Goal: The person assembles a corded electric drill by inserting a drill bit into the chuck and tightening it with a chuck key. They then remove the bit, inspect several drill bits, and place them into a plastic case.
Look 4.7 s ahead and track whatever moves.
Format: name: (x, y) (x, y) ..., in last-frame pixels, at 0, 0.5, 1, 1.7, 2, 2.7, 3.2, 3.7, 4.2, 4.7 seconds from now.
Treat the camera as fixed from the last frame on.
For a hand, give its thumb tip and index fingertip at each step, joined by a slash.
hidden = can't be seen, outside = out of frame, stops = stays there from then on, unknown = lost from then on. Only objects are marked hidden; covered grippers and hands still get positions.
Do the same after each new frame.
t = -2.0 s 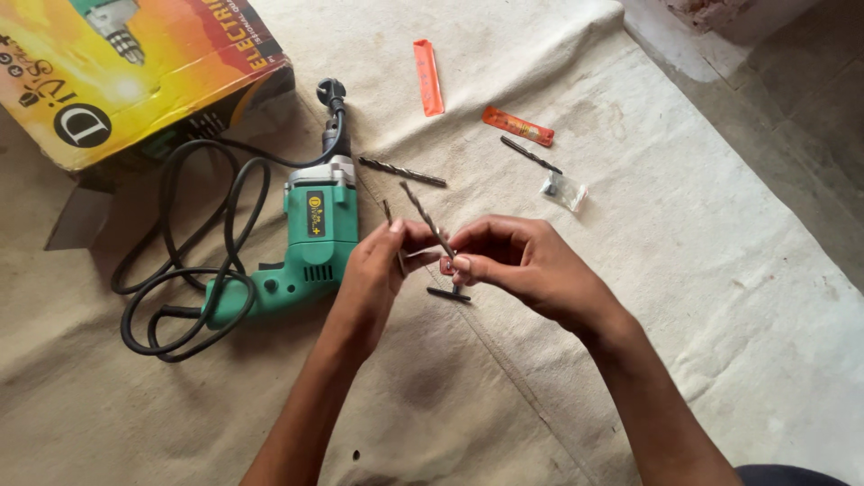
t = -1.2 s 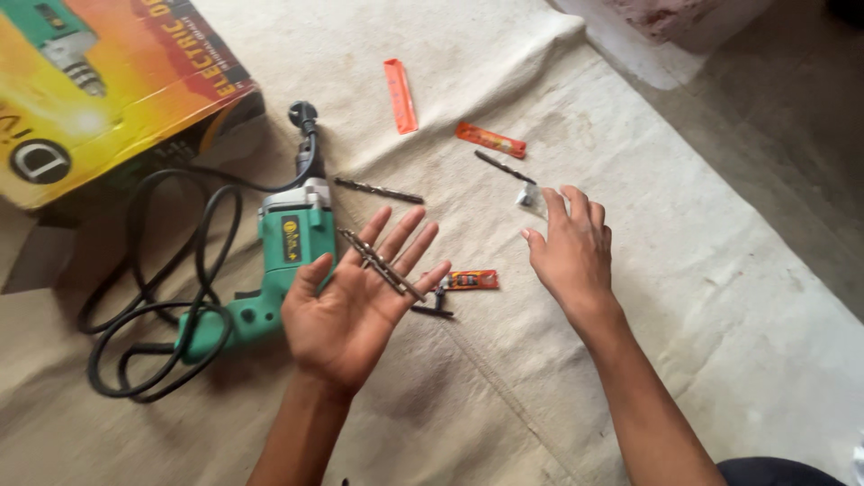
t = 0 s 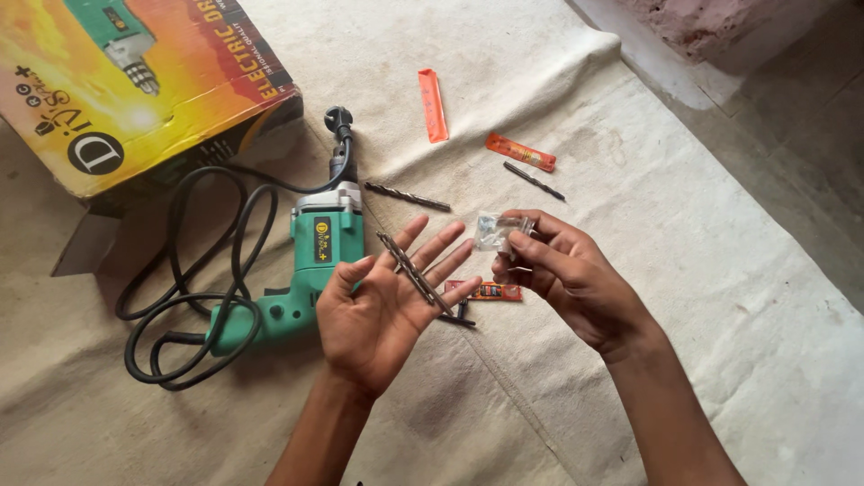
bunch of metal drill bits: (414, 274) (404, 273) (404, 272) (407, 277) (423, 287) (409, 286) (416, 286) (422, 285) (393, 264) (411, 277)
small clear plastic bag: (499, 234) (499, 259) stops
short dark drill bit: (535, 182) (535, 182) (502, 205) (514, 244) (446, 264) (415, 287) (428, 283) hidden hidden hidden
long black twist drill bit: (408, 197) (408, 197) (408, 197) (408, 197) (408, 197) (408, 197) (408, 197) (408, 197) (398, 209) (435, 283)
printed sleeve with maroon back: (486, 292) (486, 292) (486, 292) (486, 292) (485, 291) (484, 291) (501, 234) (424, 305) (419, 305) (403, 285)
left hand: (371, 256)/(427, 220) (364, 254)/(409, 223) (367, 256)/(418, 223) (372, 255)/(423, 228) (381, 245)/(439, 239) (402, 251)/(421, 239) (368, 249)/(420, 246) (369, 247)/(425, 247) (389, 255)/(413, 238) (348, 245)/(410, 241)
right hand: (517, 235)/(497, 221) (517, 233)/(545, 192) (495, 249)/(514, 208) (516, 266)/(527, 254) (469, 290)/(456, 278) (497, 306)/(509, 294) (517, 244)/(511, 254) (517, 235)/(503, 240) (433, 221)/(443, 211) (468, 291)/(462, 284)

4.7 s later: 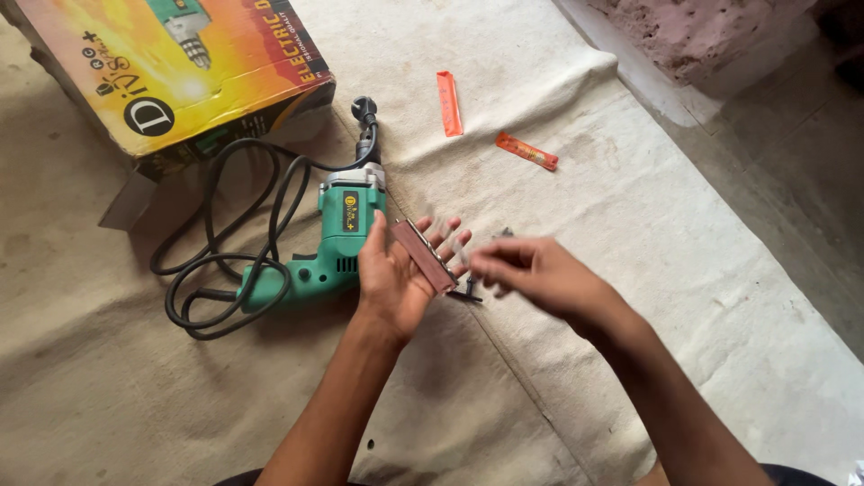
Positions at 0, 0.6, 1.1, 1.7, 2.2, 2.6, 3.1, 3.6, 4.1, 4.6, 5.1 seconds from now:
bunch of metal drill bits: (431, 248) (431, 289) (430, 277) (458, 266) (429, 235) (437, 248) (441, 245) (483, 267) (513, 269) (543, 271) (580, 260)
long black twist drill bit: (456, 248) (433, 293) (434, 281) hidden hidden hidden hidden hidden hidden hidden hidden
printed sleeve with maroon back: (423, 257) (429, 263) (435, 268) hidden hidden hidden hidden hidden hidden hidden (577, 278)
orange sleeve with yellow label: (527, 151) (527, 151) (528, 158) (455, 243) (425, 208) (423, 217) (412, 213) (459, 234) (465, 235) (571, 281) (586, 317)
plain orange plastic sleeve: (450, 104) (450, 104) (450, 104) (450, 104) (450, 104) (450, 104) (453, 113) (449, 217) (467, 235) (572, 282) (586, 324)
left hand: (376, 215)/(430, 218) (418, 225)/(434, 241) (403, 226)/(431, 238) (398, 200)/(440, 209) (413, 202)/(415, 181) (409, 198)/(416, 188) (407, 197)/(413, 189) (400, 191)/(452, 193) (463, 207)/(468, 199) (549, 294)/(555, 242) (573, 328)/(557, 227)
right hand: (486, 257)/(477, 255) (530, 214)/(538, 206) (535, 186)/(542, 183) (498, 224)/(502, 251) (486, 257)/(490, 273) (474, 173)/(484, 125) (444, 150)/(445, 140) (496, 264)/(483, 242) (541, 251)/(508, 249) (545, 263)/(510, 261) (575, 260)/(536, 252)

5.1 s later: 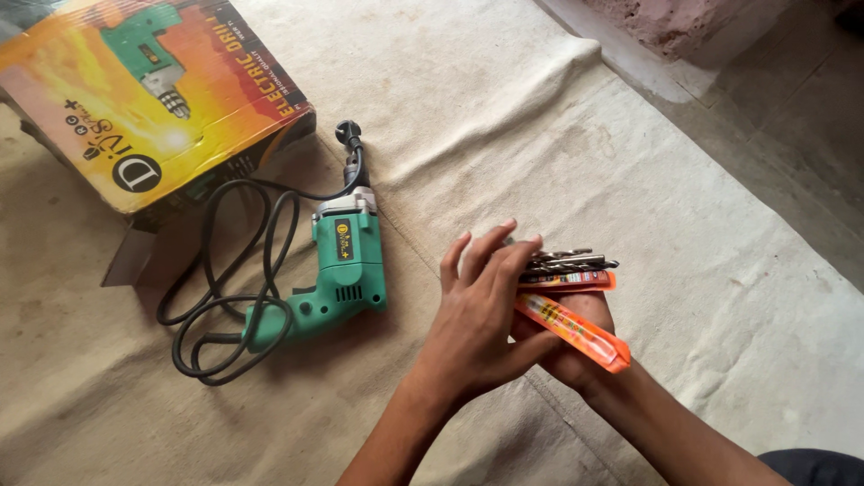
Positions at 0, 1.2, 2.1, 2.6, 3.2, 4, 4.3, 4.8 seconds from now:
bunch of metal drill bits: (567, 263) (581, 261) (486, 254) (479, 250) (452, 266) (482, 277) (470, 277) (490, 278)
short dark drill bit: hidden hidden hidden hidden (526, 228) (509, 271) (556, 247) (528, 258)
printed sleeve with maroon back: (567, 281) (589, 282) hidden hidden hidden hidden (455, 260) (467, 260)
plain orange plastic sleeve: (575, 333) (592, 346) (474, 263) (463, 276) (435, 279) (466, 292) (452, 287) (463, 289)
left hand: (560, 341)/(532, 239) (573, 331)/(479, 241) (487, 276)/(490, 254) (476, 265)/(487, 259) (445, 256)/(452, 250) (474, 271)/(491, 262) (462, 266)/(469, 251) (474, 272)/(485, 253)
right hand: (562, 263)/(522, 259) (569, 236)/(516, 211) (498, 276)/(465, 280) (490, 278)/(472, 294) (529, 254)/(516, 236) (491, 285)/(493, 281) (555, 256)/(534, 263) (495, 275)/(493, 267)

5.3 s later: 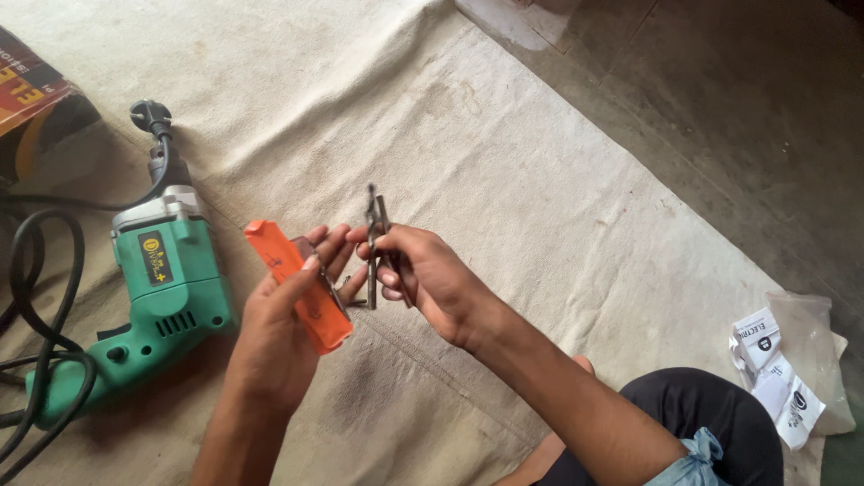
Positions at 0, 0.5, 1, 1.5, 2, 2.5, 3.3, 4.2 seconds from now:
bunch of metal drill bits: (375, 243) (388, 236) (363, 251) (364, 257) (378, 250) (345, 237) (355, 212) (327, 279)
short dark drill bit: (387, 236) (399, 222) hidden hidden hidden hidden hidden hidden
printed sleeve with maroon back: (304, 250) (295, 251) (306, 254) (305, 276) (328, 279) (350, 287) hidden hidden
plain orange plastic sleeve: (298, 285) (290, 285) (306, 290) (278, 285) (282, 283) (287, 295) (346, 278) (352, 287)
left hand: (313, 262)/(320, 232) (303, 262)/(306, 242) (317, 263)/(332, 245) (271, 256)/(298, 238) (295, 262)/(304, 255) (277, 259)/(308, 257) (333, 283)/(339, 273) (266, 270)/(306, 262)
right hand: (378, 237)/(352, 244) (390, 217)/(364, 232) (331, 280)/(332, 261) (363, 251)/(339, 254) (368, 214)/(351, 233) (330, 249)/(325, 267) (339, 249)/(351, 263) (305, 300)/(319, 299)

